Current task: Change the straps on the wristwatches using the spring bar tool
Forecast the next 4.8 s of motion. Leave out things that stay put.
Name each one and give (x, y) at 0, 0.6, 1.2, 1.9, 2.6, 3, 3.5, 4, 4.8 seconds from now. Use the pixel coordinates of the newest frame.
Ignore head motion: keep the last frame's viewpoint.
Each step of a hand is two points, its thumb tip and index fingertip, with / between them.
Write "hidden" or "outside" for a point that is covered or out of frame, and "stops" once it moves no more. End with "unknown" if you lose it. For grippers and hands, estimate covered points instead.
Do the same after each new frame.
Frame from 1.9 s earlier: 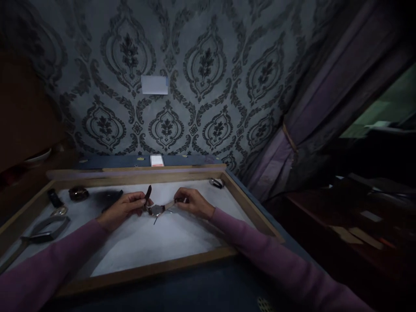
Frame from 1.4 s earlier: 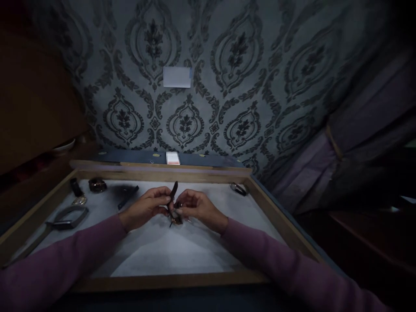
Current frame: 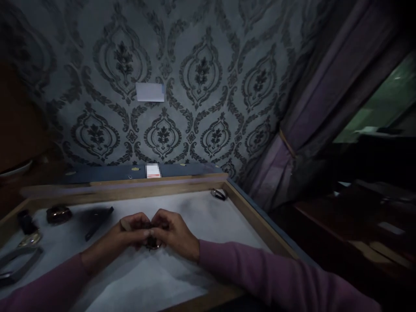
wristwatch with brown leather strap: (153, 239) (149, 235) (149, 229) (151, 230) (151, 235) (149, 235) (152, 230) (148, 242) (153, 235)
left hand: (152, 229)/(148, 231) (155, 233)/(150, 229) (152, 228)/(152, 219) (151, 229)/(148, 224) (152, 232)/(146, 228) (150, 226)/(145, 224) (148, 224)/(148, 214) (151, 219)/(152, 236) (150, 227)/(149, 237)
right hand: (147, 233)/(154, 228) (148, 227)/(153, 228) (148, 233)/(148, 230) (150, 233)/(148, 222) (150, 234)/(152, 230) (153, 235)/(153, 229) (153, 223)/(153, 217) (156, 215)/(156, 210) (152, 228)/(151, 222)

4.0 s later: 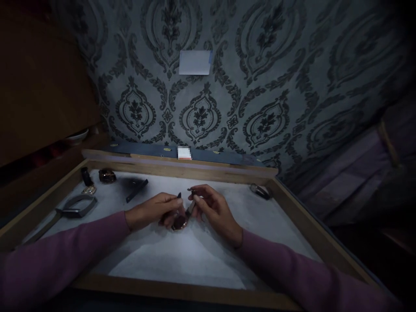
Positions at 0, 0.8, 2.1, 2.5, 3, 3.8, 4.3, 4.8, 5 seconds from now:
wristwatch with brown leather strap: (181, 219) (187, 214) (186, 214) (187, 214) (183, 216) (180, 205) (180, 202) (180, 200) (181, 198)
left hand: (187, 198)/(184, 215) (186, 205)/(183, 215) (185, 209)/(181, 209) (184, 210)/(181, 207) (172, 215)/(179, 206) (178, 190)/(173, 190) (177, 187)/(172, 188) stops
right hand: (192, 195)/(190, 191) (187, 207)/(184, 201) (190, 198)/(190, 202) (196, 195)/(196, 197) (195, 198)/(196, 202) (181, 221)/(181, 205) (183, 212)/(183, 206) (185, 213)/(186, 203) (187, 212)/(186, 199)

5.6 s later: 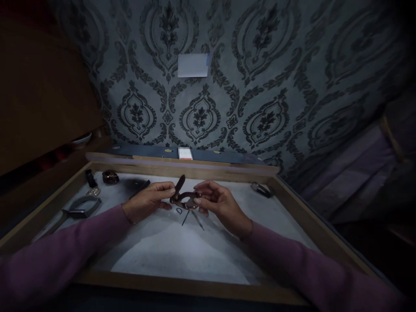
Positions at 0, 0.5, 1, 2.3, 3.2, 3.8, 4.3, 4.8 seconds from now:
wristwatch with brown leather strap: (185, 199) (185, 199) (184, 203) (186, 216) (186, 212) (188, 214) (188, 215) (188, 218)
left hand: (179, 190)/(176, 196) (178, 189)/(176, 193) (179, 194)/(173, 198) (183, 198)/(179, 200) (183, 197)/(180, 199) (183, 201)/(179, 202) (182, 205)/(180, 206) (182, 209)/(180, 210)
right hand: (193, 200)/(194, 190) (192, 200)/(196, 197) (192, 201)/(195, 200) (183, 214)/(185, 213) (186, 212)/(183, 208) (186, 210)/(184, 207) (185, 211)/(184, 209) (185, 212)/(185, 212)

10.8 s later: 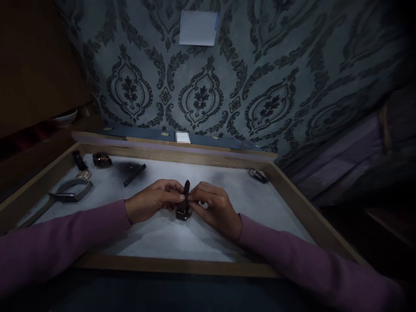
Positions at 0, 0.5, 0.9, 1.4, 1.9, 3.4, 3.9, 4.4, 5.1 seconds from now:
wristwatch with brown leather strap: (183, 209) (177, 202) (177, 202) (183, 198) (181, 200) (180, 207) (180, 205) (181, 211) (180, 203)
left hand: (188, 197)/(184, 196) (183, 195)/(181, 195) (184, 195)/(181, 194) (185, 183)/(176, 188) (186, 187)/(175, 192) (188, 202)/(174, 203) (186, 198)/(175, 202) (181, 208)/(178, 203) (188, 182)/(183, 192)
right hand: (190, 198)/(188, 207) (185, 205)/(180, 198) (185, 203)/(185, 197) (186, 204)/(186, 191) (180, 204)/(185, 199) (183, 207)/(178, 199) (185, 207)/(184, 195) (185, 212)/(179, 198) (184, 203)/(181, 183)

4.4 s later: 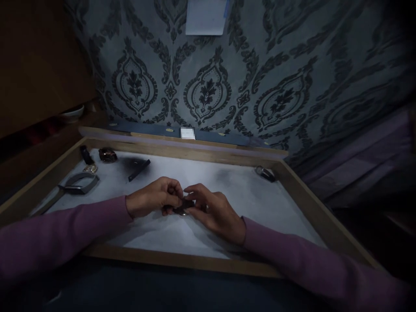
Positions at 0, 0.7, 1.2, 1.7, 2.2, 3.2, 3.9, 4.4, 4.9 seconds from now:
wristwatch with brown leather strap: (184, 206) (183, 199) (247, 173) (249, 183) (251, 198) (285, 193) (277, 182) stops
left hand: (185, 204)/(181, 198) (192, 178)/(186, 188) (185, 177)/(181, 185) (187, 183)/(179, 190) (234, 206)/(255, 196) (289, 184)/(282, 183) (260, 227)/(251, 220) (212, 222)/(205, 220) (180, 188)/(183, 191)
right hand: (188, 208)/(183, 193) (187, 199)/(184, 179) (246, 170)/(242, 171) unknown

